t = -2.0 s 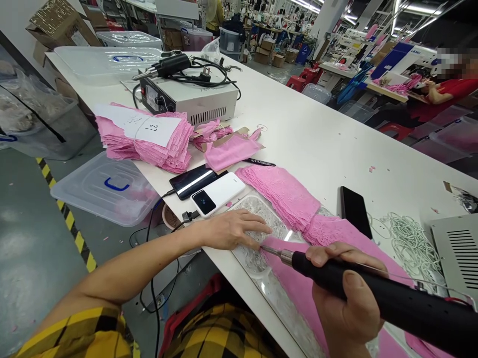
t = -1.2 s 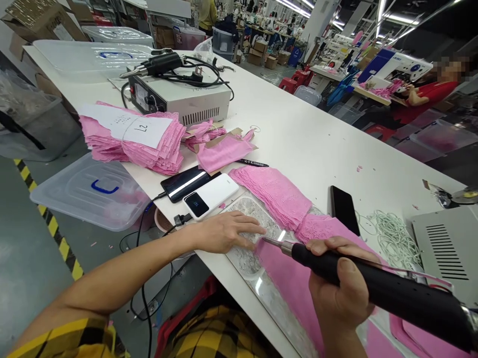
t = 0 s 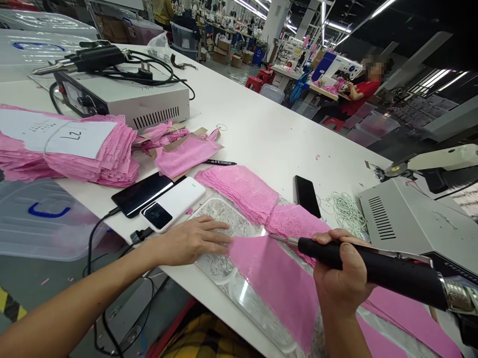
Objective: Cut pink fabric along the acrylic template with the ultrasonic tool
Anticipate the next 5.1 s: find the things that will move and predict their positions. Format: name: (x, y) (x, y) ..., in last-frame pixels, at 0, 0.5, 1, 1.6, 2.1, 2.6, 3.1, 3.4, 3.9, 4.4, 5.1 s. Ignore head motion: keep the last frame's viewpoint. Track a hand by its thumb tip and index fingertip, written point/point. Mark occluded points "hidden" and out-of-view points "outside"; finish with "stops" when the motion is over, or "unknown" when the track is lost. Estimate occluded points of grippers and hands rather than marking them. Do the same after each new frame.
black handheld ultrasonic tool: (377, 270) (370, 271) (360, 268) (349, 266) (325, 261) (324, 262) (325, 266) (350, 273) outside outside outside
left hand: (205, 242)/(230, 256) (207, 243)/(229, 257) (209, 246)/(230, 259) (211, 248)/(228, 261) (211, 250)/(223, 265) (211, 249)/(224, 264) (209, 248)/(223, 264) (207, 245)/(225, 263) (249, 262)/(266, 262) (305, 318)/(311, 286) (310, 328)/(320, 300)
right hand: (342, 245)/(342, 245) (336, 249)/(337, 244) (330, 247)/(331, 244) (319, 246)/(321, 243) (293, 242)/(297, 236) (293, 243)/(296, 239) (288, 246)/(292, 244) (312, 248)/(313, 240) (476, 352)/(464, 330) outside outside

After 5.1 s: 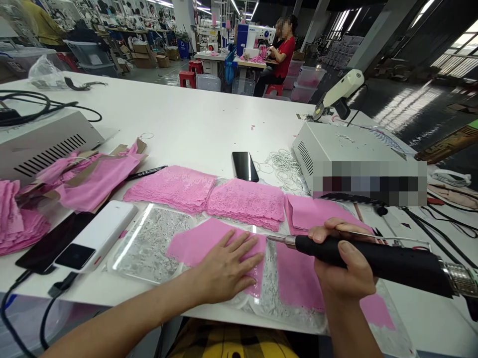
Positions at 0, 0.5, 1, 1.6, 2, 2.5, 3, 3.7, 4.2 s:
black handheld ultrasonic tool: (377, 261) (369, 257) (360, 253) (329, 242) (323, 238) (297, 229) (317, 235) (380, 282) (370, 278)
left hand: (257, 283)/(265, 255) (258, 285)/(263, 255) (250, 305)/(254, 272) (238, 309)/(243, 279) (239, 314)/(243, 280) (238, 314)/(240, 282) (238, 319)/(243, 288) (262, 339)/(268, 304) (262, 339)/(267, 306)
right hand: (340, 244)/(340, 231) (330, 240)/(331, 234) (327, 239)/(327, 229) (297, 229)/(298, 222) (294, 227)/(296, 222) (270, 218)/(271, 212) (289, 225)/(289, 217) (342, 267)/(337, 253) (336, 266)/(333, 252)

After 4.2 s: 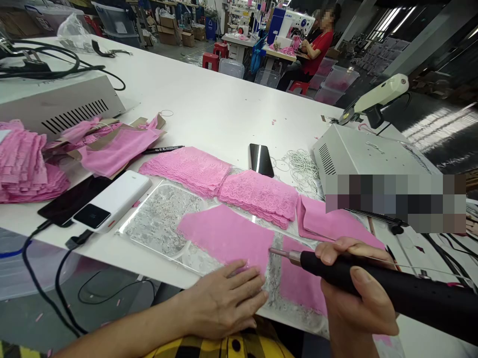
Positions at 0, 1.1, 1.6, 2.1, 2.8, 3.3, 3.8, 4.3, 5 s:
black handheld ultrasonic tool: (392, 288) (385, 298) (442, 312) (431, 277) (416, 270) (418, 270) (434, 285) (424, 283) (426, 283)
left hand: (258, 324)/(267, 296) (261, 326)/(268, 297) (266, 325)/(274, 304) (300, 288)/(304, 270) (304, 291)/(302, 267) (303, 291)/(301, 268) (302, 318)/(301, 296) (302, 320)/(301, 298) (304, 324)/(303, 301)
right hand: (353, 271)/(352, 257) (360, 286)/(355, 273) (401, 288)/(395, 270) (387, 253)/(384, 242) (377, 250)/(375, 238) (375, 248)/(374, 242) (390, 265)/(388, 253) (380, 265)/(381, 252) (390, 269)/(384, 259)

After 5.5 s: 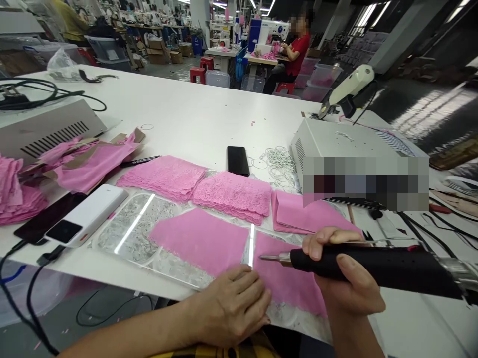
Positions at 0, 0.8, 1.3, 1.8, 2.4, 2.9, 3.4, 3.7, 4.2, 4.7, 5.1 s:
black handheld ultrasonic tool: (377, 268) (428, 288) (414, 279) (461, 306) (457, 302) outside outside outside outside outside outside
left hand: (269, 314)/(271, 295) (268, 272)/(270, 250) (267, 270)/(271, 249) (267, 268)/(270, 249) (266, 266)/(270, 248) (265, 265)/(270, 247) (261, 261)/(270, 247) stops
right hand: (344, 255)/(336, 244) (376, 259)/(381, 247) (363, 252)/(366, 246) (414, 276)/(414, 266) (406, 272)/(406, 264) (463, 296)/(461, 288) (441, 283)/(444, 279) (458, 292)/(460, 283) outside/(477, 303) outside outside

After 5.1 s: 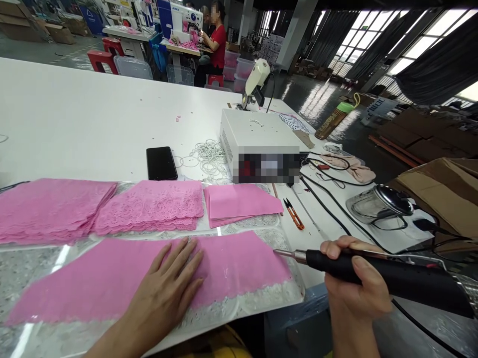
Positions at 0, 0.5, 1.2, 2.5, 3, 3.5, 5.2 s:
black handheld ultrasonic tool: (388, 276) (421, 298) (418, 297) hidden hidden hidden hidden
pink fabric panel with lace backing: (97, 283) (97, 283) (97, 283) (97, 283) (97, 283) (97, 283) (100, 262)
pink fabric panel with lace backing: (240, 263) (240, 263) (240, 263) (240, 259) (233, 270) (146, 273) (127, 242)
left hand: (197, 275)/(206, 253) (198, 276)/(207, 253) (198, 277)/(207, 252) (279, 321)/(272, 312) (261, 255)/(256, 256) (42, 295)/(38, 301) outside/(0, 264)
right hand: (355, 259)/(353, 251) (382, 274)/(378, 264) (381, 276)/(377, 268) unknown

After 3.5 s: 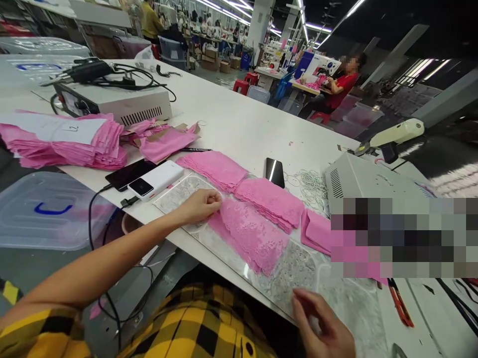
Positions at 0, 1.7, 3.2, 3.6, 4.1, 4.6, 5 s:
pink fabric panel with lace backing: (233, 237) (241, 207) hidden hidden hidden hidden hidden
pink fabric panel with lace backing: (252, 233) (248, 206) hidden hidden hidden hidden hidden
pink lace piece: hidden hidden (269, 197) (259, 196) (247, 216) (234, 232) (234, 232)
left hand: (222, 206)/(219, 207) (207, 176)/(207, 179) (250, 194)/(253, 190) (255, 189)/(257, 183) (212, 204)/(211, 210) (239, 199)/(239, 201) (244, 199)/(247, 194)
right hand: (294, 306)/(293, 299) (269, 212)/(274, 225) (278, 213)/(274, 211) (271, 205)/(271, 202) (269, 245)/(258, 240) (264, 207)/(262, 204) (265, 209)/(262, 207)

